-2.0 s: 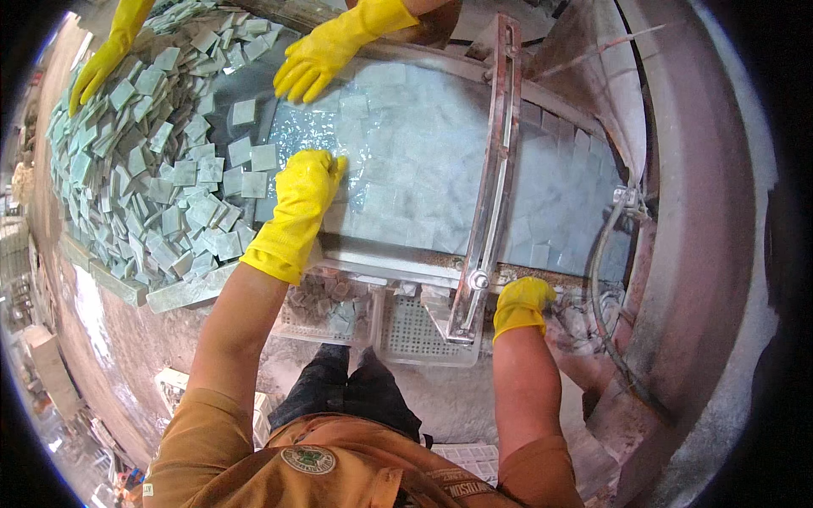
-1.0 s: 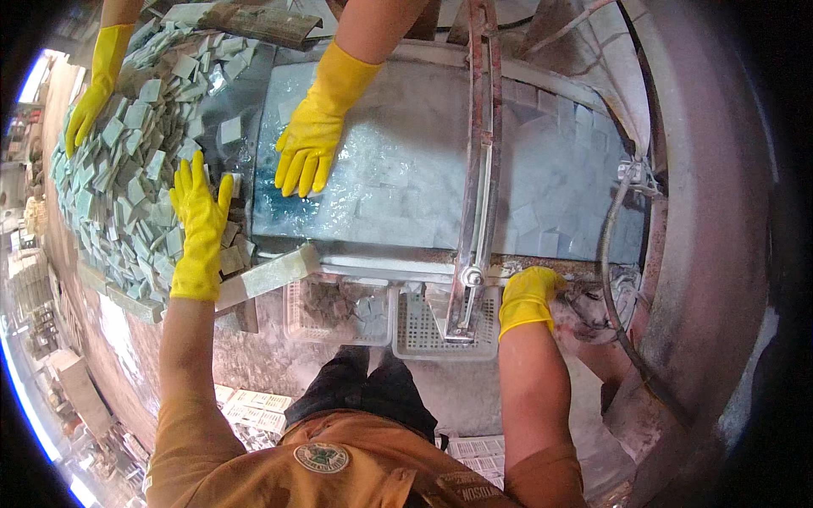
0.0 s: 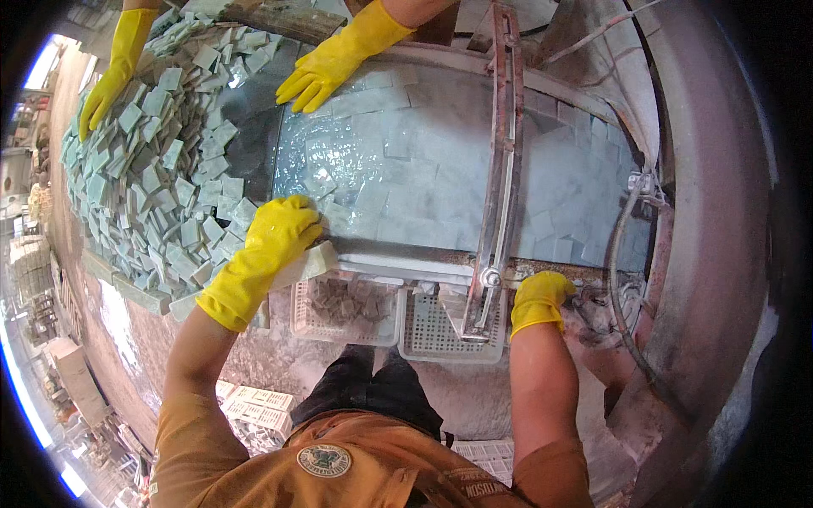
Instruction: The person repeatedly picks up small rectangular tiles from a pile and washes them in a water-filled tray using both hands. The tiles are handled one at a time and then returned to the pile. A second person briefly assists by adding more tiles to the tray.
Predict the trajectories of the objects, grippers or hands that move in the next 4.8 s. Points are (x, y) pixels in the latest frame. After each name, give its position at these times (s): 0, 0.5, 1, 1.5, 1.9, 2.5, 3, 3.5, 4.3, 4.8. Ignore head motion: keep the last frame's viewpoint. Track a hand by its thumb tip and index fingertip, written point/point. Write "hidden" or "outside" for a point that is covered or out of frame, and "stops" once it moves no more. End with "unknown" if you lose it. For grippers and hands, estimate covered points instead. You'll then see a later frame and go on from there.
small pale square tile: hidden hidden hidden hidden hidden hidden hidden (564, 242) (556, 219) (551, 246)
small pale green tile: (309, 207) (322, 181) hidden hidden hidden hidden hidden hidden hidden hidden
left hand: (316, 232)/(314, 225) (329, 195)/(316, 166) (325, 234)/(333, 195) (289, 208)/(289, 205) (295, 194)/(300, 181) (401, 230)/(397, 174) (427, 235)/(445, 184) (438, 227)/(446, 177) (446, 228)/(454, 177) (436, 224)/(450, 175)
right hand: (526, 292)/(536, 287) (524, 288)/(535, 285) (529, 292)/(539, 288) (529, 292)/(541, 288) (521, 289)/(531, 284) (550, 272)/(544, 277) (548, 267)/(546, 274) (548, 268)/(575, 270) (555, 215)/(560, 216) (552, 260)/(555, 246)

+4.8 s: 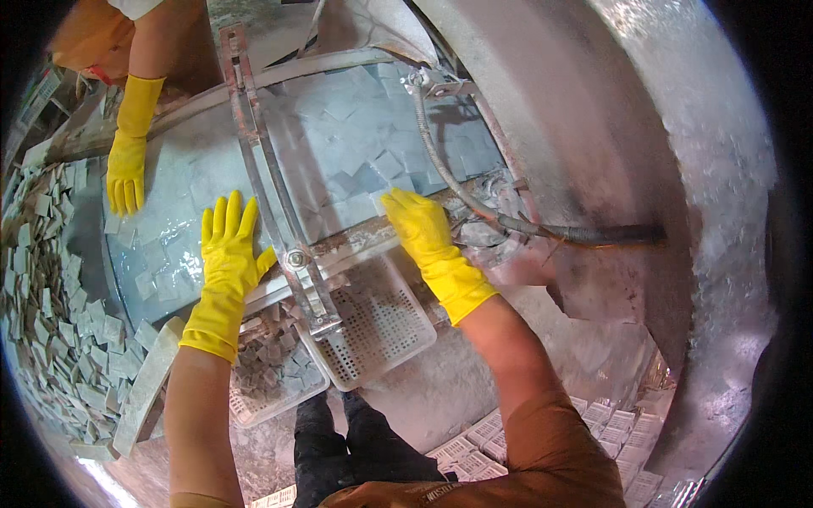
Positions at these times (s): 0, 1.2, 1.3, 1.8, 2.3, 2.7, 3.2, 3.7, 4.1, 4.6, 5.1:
left hand: (267, 251)/(250, 199) (296, 231)/(273, 191) (304, 238)/(293, 190) (320, 233)/(303, 181) (316, 233)/(304, 182) (319, 231)/(301, 182) (316, 238)/(309, 200) (312, 231)/(320, 191) (335, 231)/(345, 197) (334, 220)/(338, 177) (287, 247)/(287, 200)
right hand: (394, 213)/(388, 198) (387, 199)/(416, 172) (389, 200)/(416, 172) (376, 204)/(406, 176) (351, 203)/(374, 169) (334, 201)/(344, 170) (359, 187)/(369, 166) (361, 190)/(370, 170) (366, 191)/(374, 169) (364, 190)/(373, 166) (359, 191)/(369, 165)

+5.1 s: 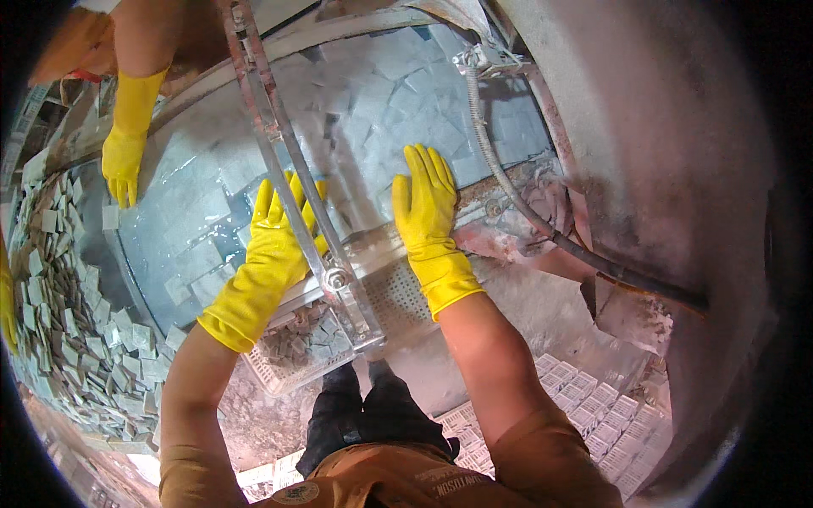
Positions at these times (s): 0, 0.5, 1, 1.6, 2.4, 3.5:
left hand: (320, 235)/(318, 186) (271, 254)/(249, 206) (337, 208)/(333, 171) (336, 213)/(334, 173) (362, 188)/(370, 165) (266, 249)/(231, 216)
right hand: (399, 177)/(412, 148) (378, 195)/(390, 154) (384, 198)/(387, 155) (385, 191)/(391, 164) (383, 189)/(391, 161) (398, 181)/(400, 152)

